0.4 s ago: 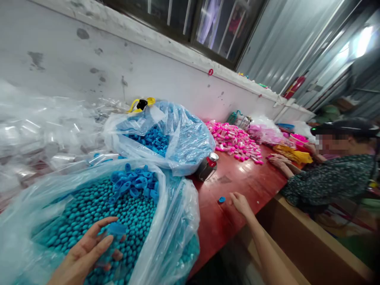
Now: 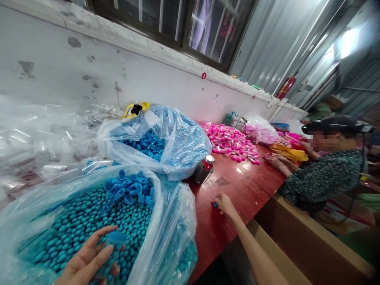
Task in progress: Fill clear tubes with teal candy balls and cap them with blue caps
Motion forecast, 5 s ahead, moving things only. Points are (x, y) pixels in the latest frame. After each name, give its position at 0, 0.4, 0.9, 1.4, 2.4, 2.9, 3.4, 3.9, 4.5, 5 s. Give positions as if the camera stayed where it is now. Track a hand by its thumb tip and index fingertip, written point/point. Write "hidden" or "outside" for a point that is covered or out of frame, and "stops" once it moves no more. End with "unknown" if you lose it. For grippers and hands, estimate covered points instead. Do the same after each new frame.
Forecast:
clear tube of teal candy balls: (109, 257) (129, 249) (123, 253) (120, 257) (124, 260) (124, 261) (125, 262) (124, 266) (125, 265) (117, 263)
blue cap collar: (116, 239) (132, 233) (125, 242) (122, 244) (125, 248) (125, 249) (126, 250) (128, 253) (126, 248) (115, 247)
blue cap lid: (215, 205) (179, 201) (118, 238) (116, 241) (118, 246) (120, 246) (122, 246) (126, 249) (122, 245) (113, 242)
left hand: (119, 243)/(114, 228) (130, 238)/(131, 224) (117, 246)/(123, 232) (111, 255)/(117, 233) (116, 257)/(125, 228) (115, 259)/(127, 231) (117, 261)/(128, 231) (119, 266)/(131, 231) (117, 259)/(127, 238) (106, 251)/(112, 236)
right hand: (214, 198)/(215, 199) (181, 194)/(181, 192) (122, 244)/(116, 233) (121, 242)/(120, 243) (116, 248)/(125, 247) (119, 248)/(128, 248) (119, 249)/(120, 250) (125, 253)/(132, 258) (121, 247)/(126, 259) outside/(109, 237)

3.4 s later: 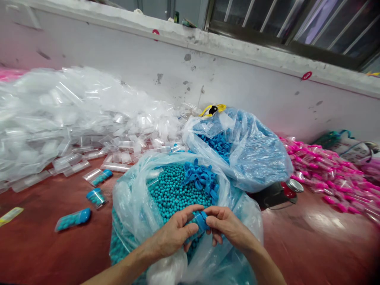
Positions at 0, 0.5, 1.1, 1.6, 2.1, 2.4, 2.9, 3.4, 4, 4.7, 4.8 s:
clear tube of teal candy balls: (196, 230) (196, 233) (195, 232) (190, 227) (179, 220) (96, 204) (83, 224) stops
blue cap collar: (199, 222) (199, 226) (197, 221) (191, 214) (178, 205) (103, 196) (71, 232) stops
blue cap lid: (202, 219) (202, 222) (198, 217) (191, 209) (178, 202) (105, 193) (68, 234) stops
clear tube of teal candy balls: hidden hidden hidden hidden hidden hidden hidden (175, 190) (172, 204) (178, 199) (179, 201)
left hand: (201, 227)/(204, 209) (203, 232)/(208, 211) (198, 225)/(204, 214) (196, 215)/(194, 206) (179, 207)/(182, 199) (102, 195)/(104, 181) (153, 199)/(162, 193) (173, 186)/(174, 181) (173, 209)/(172, 204) (185, 196)/(181, 193) (185, 196)/(181, 194)
right hand: (204, 219)/(199, 220) (204, 225)/(208, 232) (200, 218)/(202, 230) (188, 244)/(191, 205) (175, 237)/(180, 199) (170, 201)/(168, 199) (165, 188)/(162, 185) (178, 187)/(175, 186) (188, 204)/(182, 202) (198, 192)/(196, 191) (200, 193)/(197, 194)

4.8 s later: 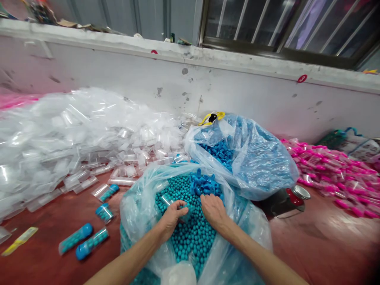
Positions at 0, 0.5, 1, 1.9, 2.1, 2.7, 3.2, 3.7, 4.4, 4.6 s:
clear tube of teal candy balls: (185, 214) (183, 217) (184, 217) (183, 221) (183, 221) (180, 226) (183, 223) (183, 229) (42, 281) (42, 281)
blue cap: hidden (189, 207) (188, 207) (186, 211) (185, 211) (183, 216) (183, 208) (182, 215) outside outside
left hand: (191, 209)/(186, 207) (188, 206)/(184, 210) (189, 212)/(189, 208) (189, 214)/(187, 204) (189, 214)/(187, 204) (187, 216)/(186, 210) (186, 214)/(187, 201) (187, 216)/(188, 213) (141, 205)/(146, 195) (161, 205)/(167, 195)
right hand: (205, 204)/(202, 206) (195, 211)/(190, 207) (191, 206)/(191, 210) (191, 212)/(191, 219) (191, 213)/(191, 217) (195, 216)/(188, 211) (178, 246)/(184, 202) (177, 243)/(180, 212) (167, 207)/(166, 198) (174, 207)/(172, 202)

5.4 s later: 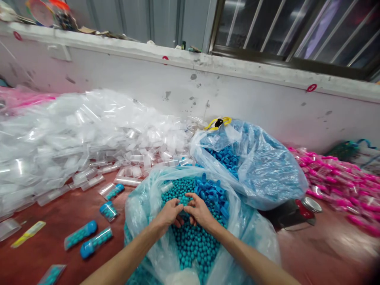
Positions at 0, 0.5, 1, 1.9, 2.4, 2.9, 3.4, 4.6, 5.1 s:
clear tube of teal candy balls: (183, 203) (186, 225) (185, 228) (184, 227) (185, 228) (186, 226) (189, 229) (189, 236) (194, 244)
blue cap: hidden hidden hidden hidden (194, 214) (195, 213) (195, 219) (194, 226) (199, 234)
left hand: (185, 205)/(185, 205) (192, 223)/(188, 224) (187, 222)/(191, 216) (187, 221)/(188, 218) (191, 224)/(191, 219) (190, 224)/(189, 216) (191, 225)/(192, 216) (196, 233)/(196, 214) (199, 240)/(205, 228)
right hand: (184, 207)/(185, 199) (204, 215)/(204, 217) (205, 213)/(205, 211) (202, 219)/(192, 219) (198, 215)/(193, 211) (200, 215)/(201, 225) (200, 220)/(202, 227) (197, 227)/(202, 243) (199, 234)/(207, 252)

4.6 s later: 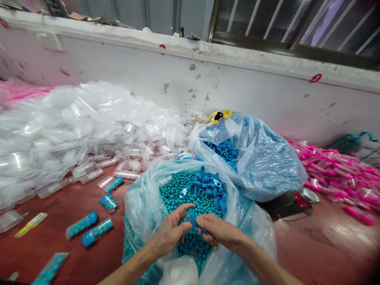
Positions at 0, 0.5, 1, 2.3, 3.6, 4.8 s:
clear tube of teal candy balls: (187, 226) (191, 233) (191, 234) (189, 225) (184, 236) (74, 223)
blue cap: (192, 217) (198, 224) (197, 225) (192, 213) (182, 218) (83, 213)
left hand: (194, 223)/(195, 205) (197, 230)/(203, 218) (197, 232)/(200, 216) (195, 217)/(193, 203) (185, 218)/(187, 220) (167, 194)/(164, 190)
right hand: (195, 218)/(200, 232) (197, 224)/(205, 240) (200, 224)/(205, 242) (197, 223)/(190, 213) (177, 252)/(180, 215) (178, 194)/(179, 196)

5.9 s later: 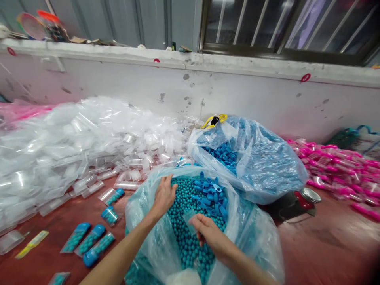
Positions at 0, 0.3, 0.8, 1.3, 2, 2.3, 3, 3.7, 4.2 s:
clear tube of teal candy balls: (191, 221) (188, 233) (191, 223) (194, 214) (190, 217) (190, 218) (189, 222) (192, 234) (190, 240)
blue cap: hidden hidden hidden hidden hidden (194, 206) (194, 211) (196, 225) (194, 229)
left hand: (178, 185)/(176, 176) (189, 220)/(190, 221) (207, 215)/(203, 212) (198, 211)/(197, 211) (192, 209)/(190, 209) (192, 209)/(191, 211) (194, 216)/(193, 207) (196, 229)/(200, 215) (196, 230)/(198, 222)
right hand: (191, 220)/(193, 228) (188, 235)/(186, 246) (211, 222)/(209, 219) (205, 209)/(204, 205) (204, 214)/(200, 216) (200, 211)/(195, 201) (198, 213)/(198, 216) (201, 229)/(206, 239) (198, 231)/(204, 243)

